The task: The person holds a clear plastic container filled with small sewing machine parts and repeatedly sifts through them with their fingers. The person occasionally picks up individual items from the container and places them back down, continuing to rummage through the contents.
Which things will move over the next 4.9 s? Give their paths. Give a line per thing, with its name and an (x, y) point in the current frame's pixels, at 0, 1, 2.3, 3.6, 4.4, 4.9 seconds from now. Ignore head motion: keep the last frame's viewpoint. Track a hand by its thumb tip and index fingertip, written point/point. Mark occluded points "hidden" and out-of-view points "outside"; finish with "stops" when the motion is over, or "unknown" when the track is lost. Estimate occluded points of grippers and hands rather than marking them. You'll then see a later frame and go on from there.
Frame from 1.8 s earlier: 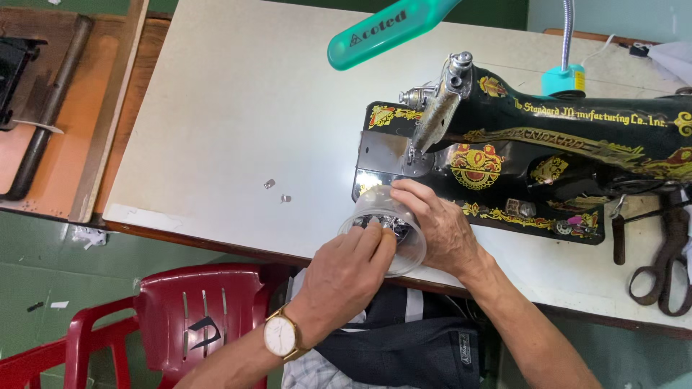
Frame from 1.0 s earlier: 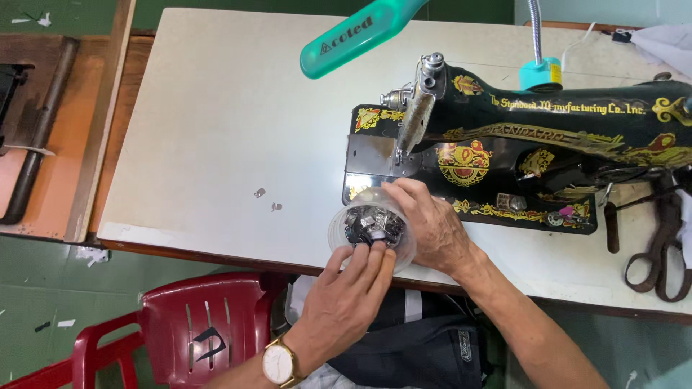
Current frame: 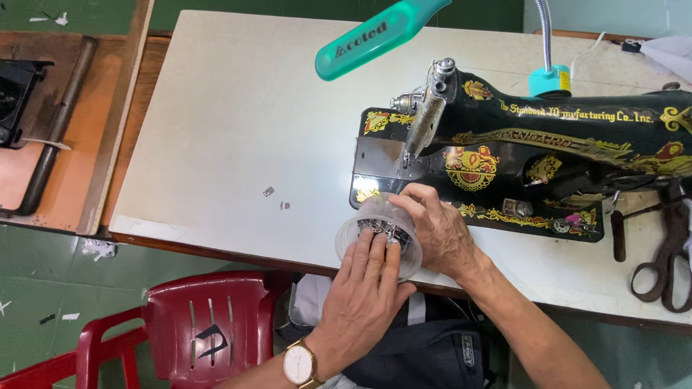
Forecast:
left hand: (417, 284)/(396, 245) (403, 274)/(389, 245) (393, 268)/(405, 241) (384, 275)/(399, 247) (410, 288)/(383, 244) (427, 291)/(393, 239)

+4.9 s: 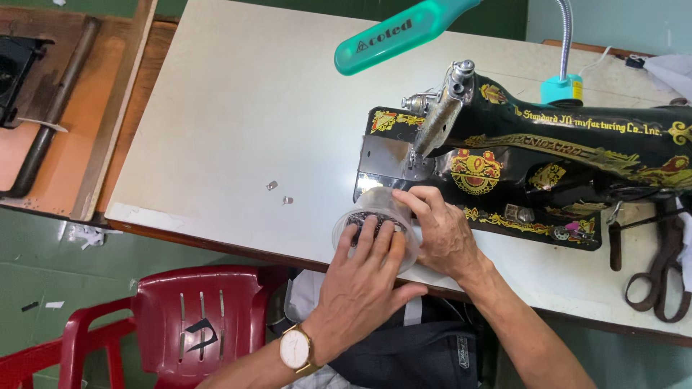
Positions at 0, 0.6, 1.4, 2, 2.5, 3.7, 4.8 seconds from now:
clear plastic container of small metal parts: (376, 229) (375, 231) (377, 228) (379, 227) (374, 227) (394, 213) (382, 223)
left hand: (430, 290)/(399, 236) (413, 292)/(389, 240) (424, 287)/(383, 223) (401, 284)/(373, 245) (388, 278)/(370, 240) (393, 244)/(389, 231) (398, 289)/(378, 232)
right hand: (401, 227)/(399, 191) (388, 236)/(398, 193) (386, 235)/(397, 191) (391, 242)/(402, 189) (387, 239)/(401, 188) stops

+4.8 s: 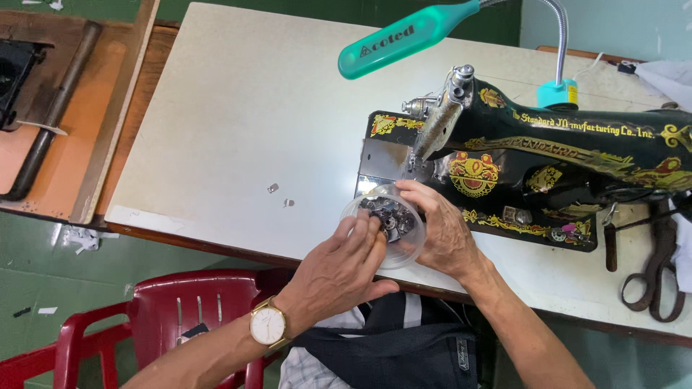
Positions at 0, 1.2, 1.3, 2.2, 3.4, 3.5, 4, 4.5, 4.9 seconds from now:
left hand: (401, 290)/(380, 234) (419, 293)/(397, 240) (427, 289)/(401, 229) (380, 269)/(394, 254) (400, 257)/(392, 227) (397, 256)/(389, 226) (415, 264)/(388, 218) (404, 274)/(399, 228) (375, 265)/(393, 243)

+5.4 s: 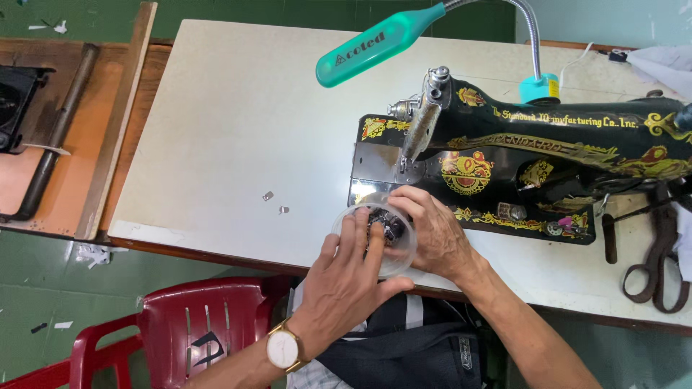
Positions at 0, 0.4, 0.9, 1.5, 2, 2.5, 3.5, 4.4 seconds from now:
left hand: (416, 284)/(376, 225) (432, 299)/(402, 237) (418, 283)/(389, 224) (406, 284)/(394, 246) (402, 280)/(396, 247) (419, 288)/(384, 225) (419, 292)/(389, 237) (417, 298)/(393, 245)
right hand: (378, 246)/(393, 199) (395, 228)/(400, 197) (385, 237)/(397, 200) (390, 233)/(398, 198) stops

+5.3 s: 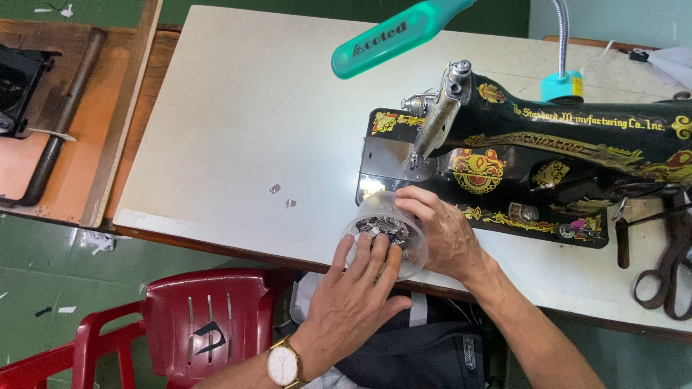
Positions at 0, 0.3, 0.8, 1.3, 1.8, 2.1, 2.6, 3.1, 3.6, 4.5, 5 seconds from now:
left hand: (412, 301)/(395, 248) (416, 307)/(401, 242) (409, 280)/(381, 240) (391, 253)/(388, 217) (397, 288)/(379, 240) (428, 313)/(408, 248) (407, 280)/(380, 223) (398, 297)/(377, 237) (402, 264)/(384, 217) (390, 289)/(381, 239) (403, 294)/(404, 234)

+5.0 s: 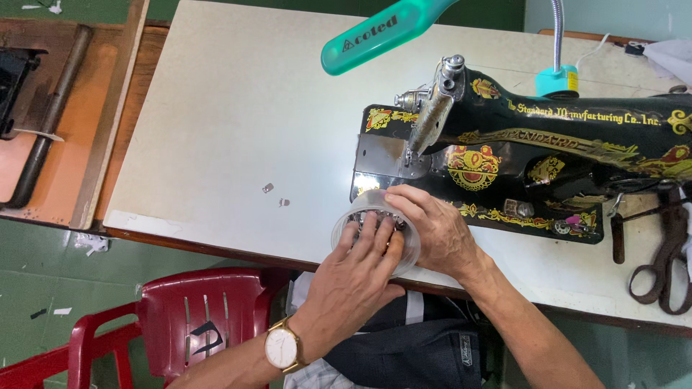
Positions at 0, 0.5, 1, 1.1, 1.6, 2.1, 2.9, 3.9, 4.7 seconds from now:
left hand: (398, 293)/(398, 233) (372, 280)/(386, 247) (425, 304)/(386, 227) (432, 289)/(376, 219) (395, 275)/(396, 248) (398, 287)/(392, 253) (407, 281)/(383, 229) (401, 280)/(380, 231) (400, 284)/(382, 243)
right hand: (398, 231)/(390, 197) (384, 246)/(391, 201) (387, 240)/(392, 205) (393, 235)/(392, 205) (396, 228)/(398, 199) (385, 245)/(398, 198) (384, 239)/(392, 204) stops

